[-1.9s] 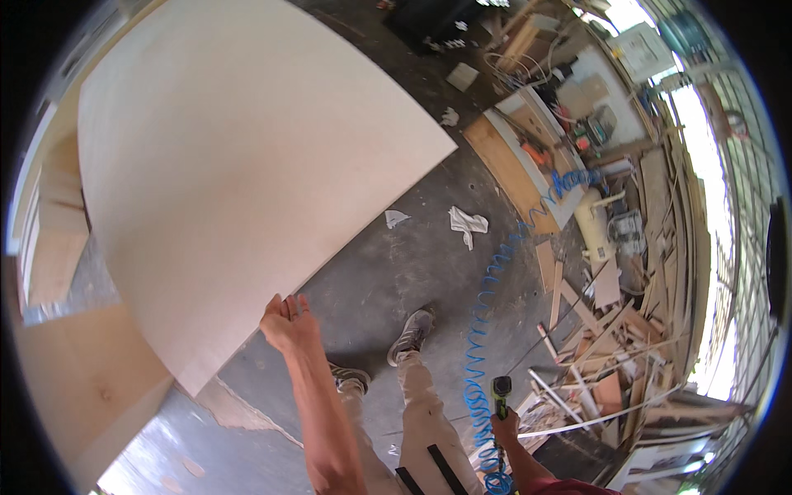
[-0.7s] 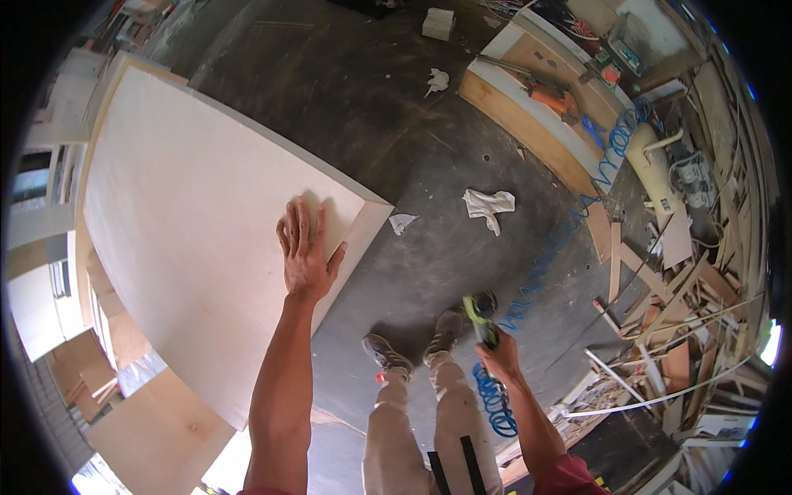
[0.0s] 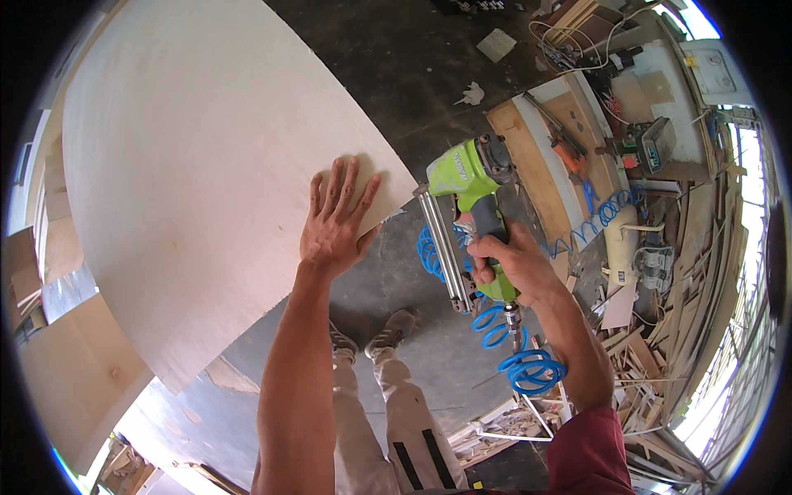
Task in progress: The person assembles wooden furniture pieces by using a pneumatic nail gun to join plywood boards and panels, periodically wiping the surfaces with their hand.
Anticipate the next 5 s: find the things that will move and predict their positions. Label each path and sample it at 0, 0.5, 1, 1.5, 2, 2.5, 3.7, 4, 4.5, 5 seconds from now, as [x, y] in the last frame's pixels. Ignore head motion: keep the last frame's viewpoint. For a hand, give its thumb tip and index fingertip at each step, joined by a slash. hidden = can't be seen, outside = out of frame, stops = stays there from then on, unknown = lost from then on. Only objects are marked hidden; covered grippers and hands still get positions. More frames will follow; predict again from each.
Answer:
green pneumatic nail gun with blue coiled hose: [475, 217] [473, 215] [480, 220] [450, 234] [454, 234] [426, 239] [419, 248] [419, 245] [377, 277] [388, 269]
left hand: [375, 226]/[379, 175] [373, 225]/[378, 175] [377, 223]/[381, 170] [377, 221]/[382, 169] [379, 217]/[384, 167] [282, 299]/[261, 254] [299, 285]/[277, 238] unknown
right hand: [472, 248]/[462, 224] [473, 250]/[462, 225] [476, 257]/[466, 231] [449, 274]/[438, 247] [452, 275]/[441, 246] [428, 281]/[417, 252] [422, 288]/[409, 259] [422, 286]/[412, 257] [381, 316]/[371, 286] [393, 309]/[384, 281]

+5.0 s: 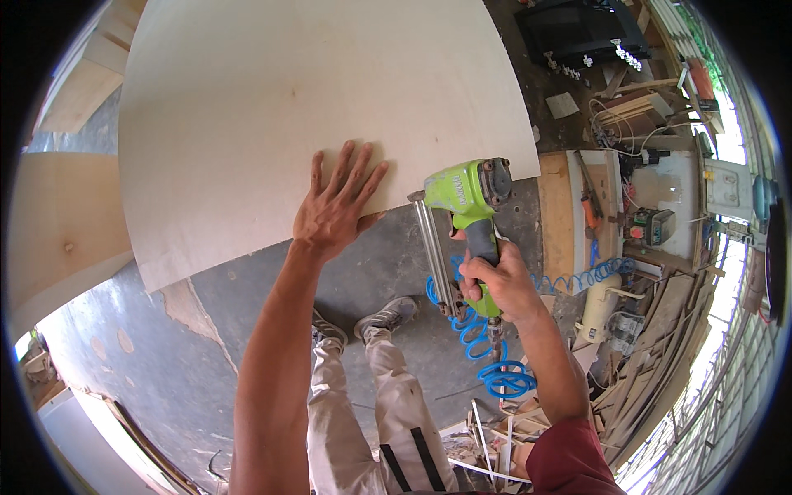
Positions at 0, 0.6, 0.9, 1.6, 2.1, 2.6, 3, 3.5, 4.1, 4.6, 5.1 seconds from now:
green pneumatic nail gun with blue coiled hose: [468, 230] [431, 242] [430, 246] [398, 255] [390, 262] [363, 266] [351, 275] [318, 288] [310, 287] [281, 297] [262, 302]
right hand: [462, 266]/[455, 241] [422, 279]/[418, 247] [420, 284]/[416, 251] [390, 298]/[386, 266] [381, 304]/[379, 270] [354, 308]/[354, 275] [343, 315]/[342, 280] [311, 331]/[313, 291] [304, 326]/[306, 293] [277, 335]/[276, 306] [259, 341]/[258, 310]

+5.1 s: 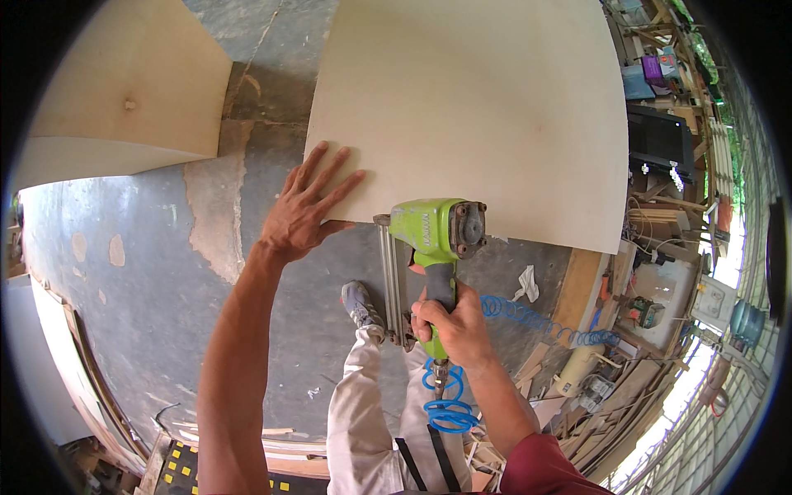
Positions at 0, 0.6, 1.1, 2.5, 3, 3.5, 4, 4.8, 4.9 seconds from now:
green pneumatic nail gun with blue coiled hose: [432, 267] [427, 267] [413, 268] [336, 327] [326, 278] [323, 268] stops
left hand: [350, 228]/[363, 171] [344, 224]/[363, 163] [304, 217]/[361, 166] [334, 208]/[366, 198] [327, 201]/[330, 196] [336, 194]/[337, 196] [343, 175]/[349, 185] [338, 181]/[340, 192] [342, 179]/[351, 188]
right hand: [415, 305]/[412, 273] [410, 304]/[407, 273] [396, 308]/[393, 276] [315, 328]/[332, 332] [306, 284]/[321, 290] [301, 277]/[315, 282] stops

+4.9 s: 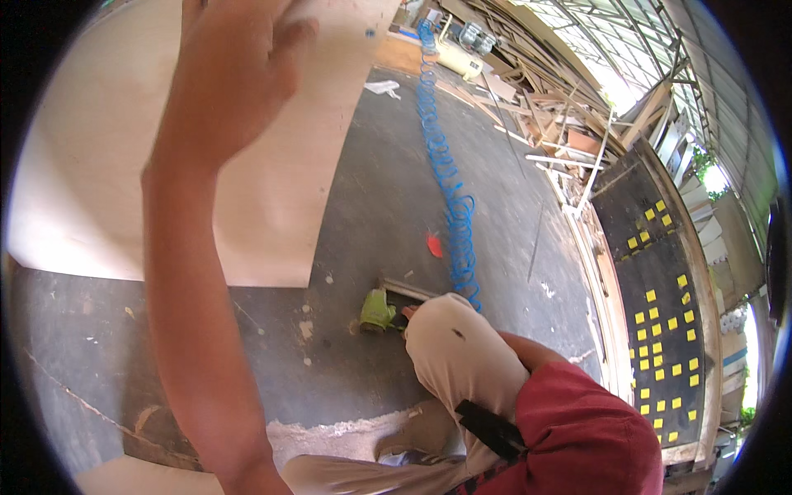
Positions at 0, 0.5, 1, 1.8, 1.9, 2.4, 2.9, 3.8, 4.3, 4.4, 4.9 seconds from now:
green pneumatic nail gun with blue coiled hose: [391, 309] [452, 320] [570, 294] [548, 125] [534, 112] [478, 43] [437, 22] outside hidden hidden hidden
left hand: [292, 36]/outside [281, 72]/[270, 70] [239, 225]/[234, 193] [318, 82]/[274, 90] [317, 68]/[278, 75] [298, 23]/[272, 33] [258, 31]/[223, 21] [103, 46]/[87, 58] [107, 43]/[88, 56] unknown
right hand: [413, 332]/[413, 320] [457, 337]/[463, 329] [581, 310]/[582, 305] [547, 130]/[555, 141] [541, 118]/[551, 128] [487, 45]/[495, 49] [443, 23]/[449, 24] outside unknown

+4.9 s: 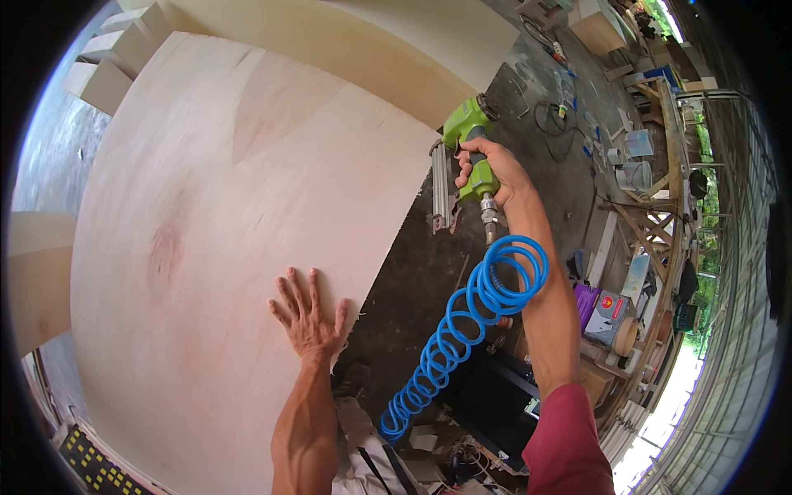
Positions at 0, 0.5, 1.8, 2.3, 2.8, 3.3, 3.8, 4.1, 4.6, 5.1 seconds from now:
green pneumatic nail gun with blue coiled hose: [468, 155] [466, 154] [457, 193] [440, 208] [425, 218] [437, 255] [427, 269] [400, 292] [403, 300] [393, 348]
right hand: [463, 142]/[462, 152] [460, 142]/[463, 151] [456, 185]/[450, 193] [440, 205]/[434, 211] [422, 215]/[423, 226] [436, 253]/[424, 254] [426, 277]/[418, 273] [396, 305]/[395, 298] [399, 313]/[394, 305] [386, 367]/[383, 350]

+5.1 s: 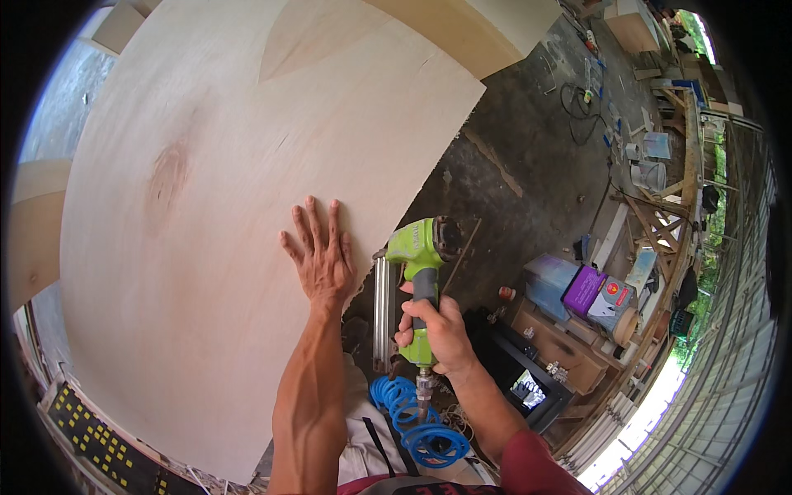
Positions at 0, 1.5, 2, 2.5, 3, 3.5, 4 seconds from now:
green pneumatic nail gun with blue coiled hose: [416, 285] [400, 405] [389, 346] [386, 319] [360, 335] [359, 360] [360, 372]
left hand: [341, 235]/[332, 202] [331, 340]/[324, 308] [296, 395]/[290, 365] [300, 397]/[292, 367] unknown
right hand: [408, 304]/[403, 287] [395, 413]/[393, 402] [385, 346]/[382, 343] [383, 317]/[383, 314] [356, 334]/[357, 332] [357, 359]/[360, 366] [354, 377]/[353, 365]

